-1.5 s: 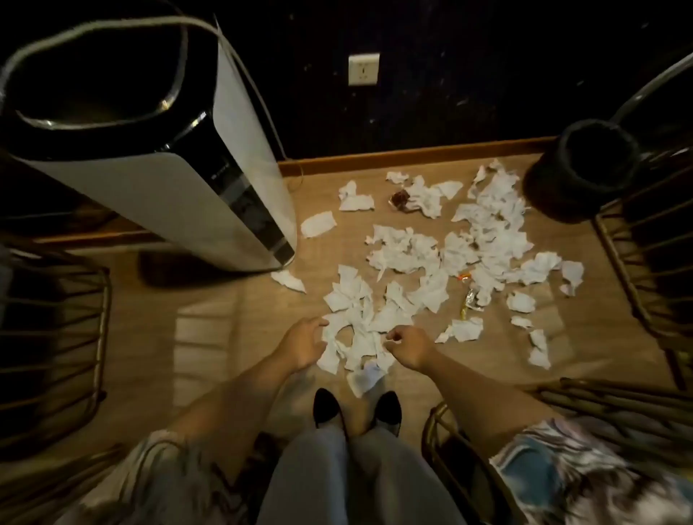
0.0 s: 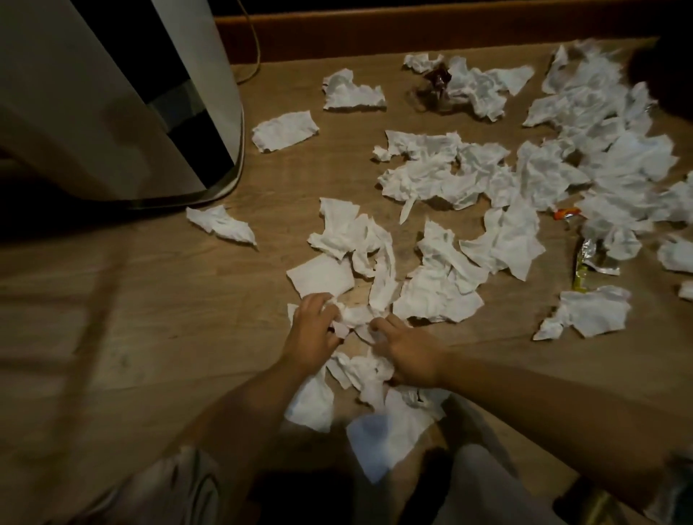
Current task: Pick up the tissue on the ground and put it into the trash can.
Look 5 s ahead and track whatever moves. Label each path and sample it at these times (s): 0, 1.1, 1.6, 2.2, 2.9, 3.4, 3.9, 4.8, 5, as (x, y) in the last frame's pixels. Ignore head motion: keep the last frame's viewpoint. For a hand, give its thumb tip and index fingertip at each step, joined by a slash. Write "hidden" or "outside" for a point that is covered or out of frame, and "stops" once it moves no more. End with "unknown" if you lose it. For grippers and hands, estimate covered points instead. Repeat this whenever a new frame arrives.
bunch of white tissues: (355, 322) (339, 356) (348, 345) (417, 213) (410, 121) outside hidden outside outside
left hand: (332, 340)/(335, 324) (339, 358)/(333, 323) (338, 340)/(329, 336) (379, 199)/(371, 204) outside/(430, 53) unknown
right hand: (380, 374)/(370, 348) (388, 425)/(365, 397) (397, 375)/(384, 356) (534, 175)/(517, 181) outside unknown

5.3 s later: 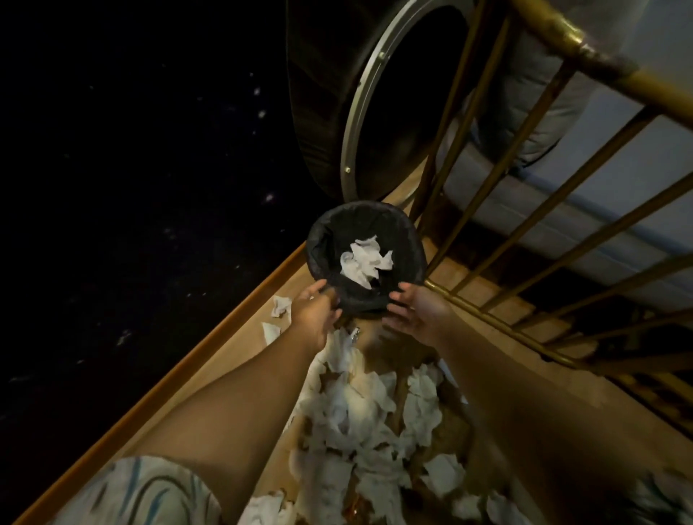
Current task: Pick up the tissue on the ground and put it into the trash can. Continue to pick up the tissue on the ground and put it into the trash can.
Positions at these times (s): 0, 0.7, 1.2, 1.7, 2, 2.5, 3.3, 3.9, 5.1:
left hand: (333, 293)/(329, 282) outside outside outside outside outside outside outside outside
right hand: (402, 301)/(399, 289) outside outside outside outside outside outside outside outside

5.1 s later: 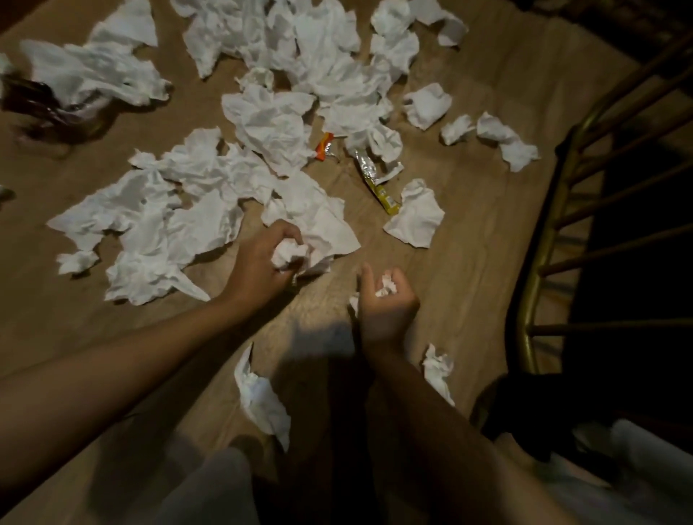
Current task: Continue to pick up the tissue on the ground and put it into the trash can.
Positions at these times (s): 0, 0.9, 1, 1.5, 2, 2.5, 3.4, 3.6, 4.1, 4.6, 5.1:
small twisted white tissue: (289, 254) (251, 338) (245, 310) (111, 231) (213, 258) (71, 6) outside outside outside hidden hidden
crumpled white tissue wad: (384, 287) (343, 292) (322, 272) (143, 129) outside outside outside outside outside hidden hidden
bunch of crumpled white tissues: (168, 249) (168, 249) (168, 249) (168, 249) (168, 249) (168, 249) (168, 249) (168, 249) (168, 249) (168, 249) (198, 228)
left hand: (311, 255)/(304, 242) (252, 327)/(282, 304) (240, 302)/(262, 278) (149, 221)/(148, 212) (239, 276)/(249, 248) (85, 35)/(89, 48) outside outside outside (245, 29)/(247, 24) (263, 195)/(248, 177)
right hand: (366, 268)/(371, 288) (339, 303)/(333, 278) (319, 284)/(310, 258) (85, 122)/(114, 125) outside outside outside outside outside (254, 6)/(242, 2) (264, 217)/(261, 192)

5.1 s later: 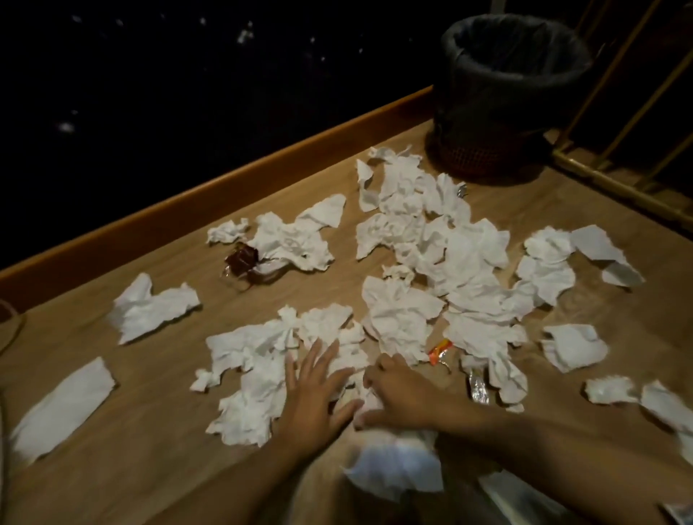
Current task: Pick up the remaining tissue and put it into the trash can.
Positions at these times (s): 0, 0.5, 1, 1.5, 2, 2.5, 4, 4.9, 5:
bunch of crumpled white tissues: (298, 395) (338, 410) (309, 375) (251, 382) (265, 436) (299, 292) (536, 19) (457, 56) (457, 56)
left hand: (361, 396)/(357, 366) (347, 415)/(323, 441) (275, 390)/(277, 370) (271, 383)/(236, 382) (275, 454)/(255, 436) (299, 309)/(298, 290) (513, 36)/(502, 19) (272, 224)/(278, 219) (253, 254)/(261, 249)
right hand: (354, 419)/(363, 382) (400, 442)/(381, 418) (341, 339)/(341, 344) (306, 340)/(328, 327) (330, 379)/(321, 354) (364, 258)/(379, 296) (576, 29)/(568, 44) (288, 204)/(296, 210) (270, 238)/(280, 240)

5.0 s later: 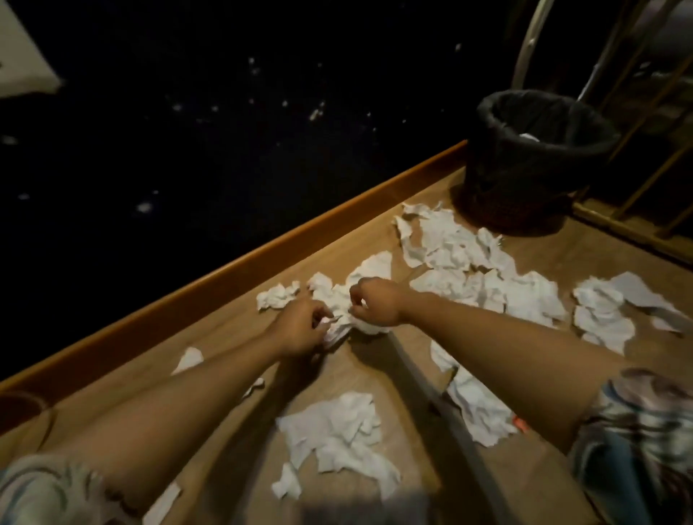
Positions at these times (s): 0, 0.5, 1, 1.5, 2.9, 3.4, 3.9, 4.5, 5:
L-shaped white tissue: (193, 363) (193, 363) (220, 423) (167, 450) (349, 241) (508, 131) (530, 101) (533, 118) hidden
flat white tissue: (162, 504) (162, 504) (162, 504) (162, 504) (344, 247) (501, 135) (528, 103) hidden hidden
wrinkled white tissue: (336, 435) (311, 432) (299, 457) (279, 392) (431, 176) (585, 147) (575, 120) (552, 122) hidden
left hand: (330, 326)/(335, 319) (247, 404)/(234, 386) (231, 424)/(224, 407) (157, 429)/(171, 437) (361, 238)/(361, 242) (544, 133)/(498, 140) (526, 103)/(533, 95) (523, 151)/(519, 149) (558, 316)/(567, 317)
right hand: (350, 308)/(357, 309) (300, 454)/(332, 383) (296, 469)/(304, 452) (253, 407)/(269, 387) (427, 186)/(420, 188) (592, 142)/(595, 126) (598, 108)/(598, 112) (599, 144)/(587, 137) (629, 249)/(612, 256)

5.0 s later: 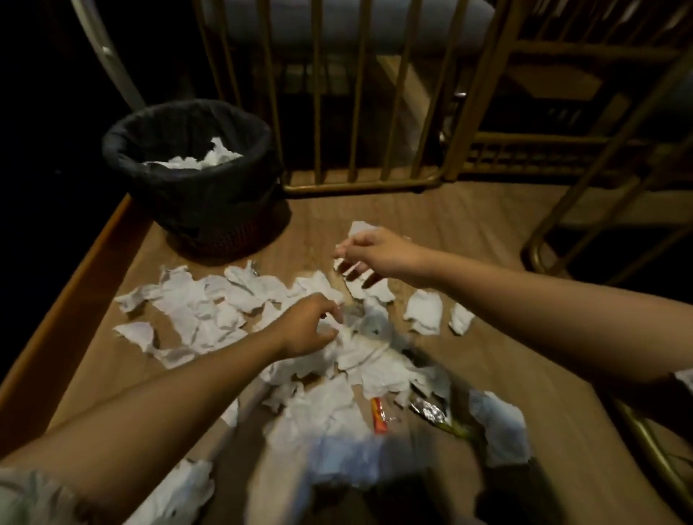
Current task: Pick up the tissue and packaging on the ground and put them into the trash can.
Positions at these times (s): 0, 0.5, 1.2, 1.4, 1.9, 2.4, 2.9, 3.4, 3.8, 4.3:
yellow and silver wrapper with tissue: (435, 415) (435, 415) (390, 353) (388, 350) (398, 371) (382, 324) (385, 339) (340, 349) (328, 302) (216, 205)
small white tissue wad: (500, 427) (500, 427) (489, 372) (473, 311) (432, 332) (485, 298) (432, 318) (383, 340) (379, 301) (289, 202)
square white tissue: (423, 312) (423, 312) (423, 312) (423, 312) (425, 338) hidden hidden hidden hidden hidden
long crumpled white tissue: hidden (498, 300) (498, 300) (498, 300) (498, 300) (480, 299) (430, 319) (382, 340) (380, 301) (289, 200)
left hand: (338, 329)/(344, 321) (427, 390)/(416, 334) (398, 363)/(391, 357) (392, 350)/(385, 320) (417, 379)/(408, 367) (393, 311)/(390, 326) (399, 336)/(395, 325) (349, 357)/(320, 328) (336, 309)/(333, 313) (224, 199)/(193, 189)
right hand: (339, 249)/(334, 259) (449, 381)/(458, 349) (460, 372)/(459, 368) (466, 314)/(458, 312) (421, 344)/(424, 332) (490, 299)/(496, 284) (424, 319)/(424, 306) (374, 345)/(376, 330) (371, 308)/(376, 307) (270, 166)/(275, 188)

